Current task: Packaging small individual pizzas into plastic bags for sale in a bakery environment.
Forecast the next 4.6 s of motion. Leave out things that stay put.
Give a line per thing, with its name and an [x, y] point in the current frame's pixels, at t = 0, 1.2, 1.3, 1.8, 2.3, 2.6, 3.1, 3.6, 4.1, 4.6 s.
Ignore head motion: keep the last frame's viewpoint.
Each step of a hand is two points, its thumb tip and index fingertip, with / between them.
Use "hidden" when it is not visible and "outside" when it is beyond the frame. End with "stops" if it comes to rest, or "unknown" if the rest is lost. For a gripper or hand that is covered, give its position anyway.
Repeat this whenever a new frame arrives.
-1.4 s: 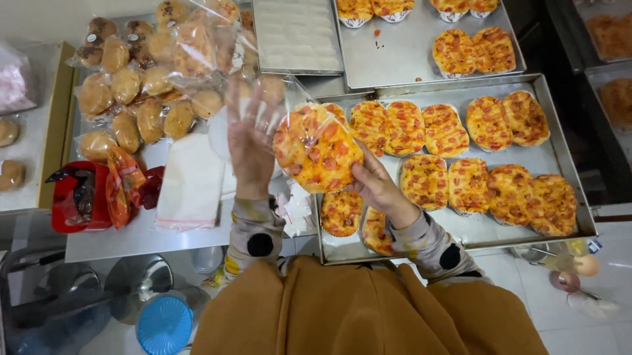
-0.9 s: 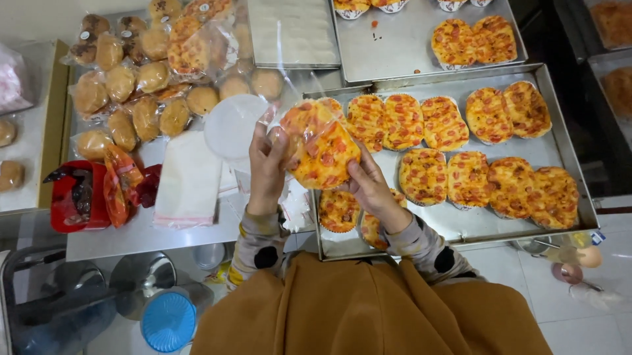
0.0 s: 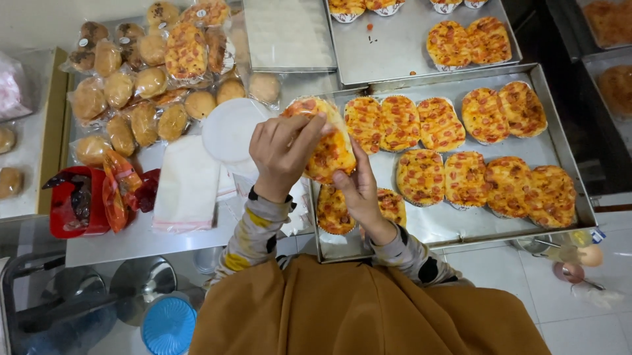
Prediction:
small oval pizza in a paper liner: [320, 141] [318, 128] [321, 149] [328, 162] [322, 147] [292, 122] [307, 160] [271, 165] [176, 223] [126, 192]
clear plastic bag: [318, 136] [316, 127] [319, 149] [326, 170] [322, 153] [291, 133] [301, 163] [260, 149] [160, 200] [125, 185]
left hand: [319, 122]/[326, 117] [185, 188]/[189, 193] [119, 159]/[133, 136] [300, 144]/[294, 144] [278, 113]/[284, 113] [225, 111]/[233, 86] [232, 141]/[236, 133] [183, 138]/[192, 134] [72, 162]/[89, 149] [94, 166]/[105, 162]
right hand: [340, 171]/[353, 136] [358, 118]/[350, 105] [352, 116]/[338, 109] [334, 114]/[332, 112] [325, 79]/[318, 85] [341, 91]/[344, 80] [347, 119]/[355, 117] [307, 132]/[298, 93] [174, 204]/[177, 173] [141, 178]/[143, 165]

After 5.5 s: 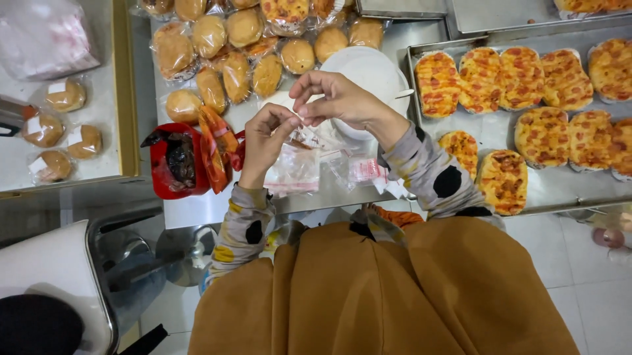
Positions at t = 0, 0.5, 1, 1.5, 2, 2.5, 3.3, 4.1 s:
small oval pizza in a paper liner: [299, 138] [302, 133] [285, 134] [265, 119] [270, 132] [271, 132] [276, 134] [255, 143]
clear plastic bag: [299, 133] [301, 129] [285, 130] [266, 123] [271, 138] [272, 137] [276, 137] [251, 144]
left hand: [298, 119]/[292, 115] [289, 116]/[285, 117] [237, 111]/[238, 112] [236, 132]/[236, 136] [249, 165]/[250, 167] [255, 159]/[247, 159] [258, 157]/[251, 151] [218, 153]/[215, 138]
right hand: [299, 113]/[292, 95] [312, 113]/[304, 93] [316, 119]/[316, 94] [297, 126]/[296, 120] [308, 147]/[307, 155] [308, 149]/[309, 156] [307, 145]/[311, 147] [305, 128]/[303, 113]

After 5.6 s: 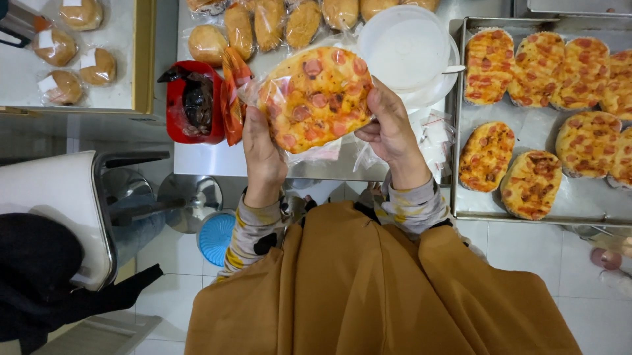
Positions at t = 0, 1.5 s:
small oval pizza in a paper liner: [316, 98] outside
clear plastic bag: [310, 100] outside
left hand: [247, 110]/[270, 80] [368, 192]/[373, 188]
right hand: [375, 90]/[349, 86] [375, 166]/[373, 156]

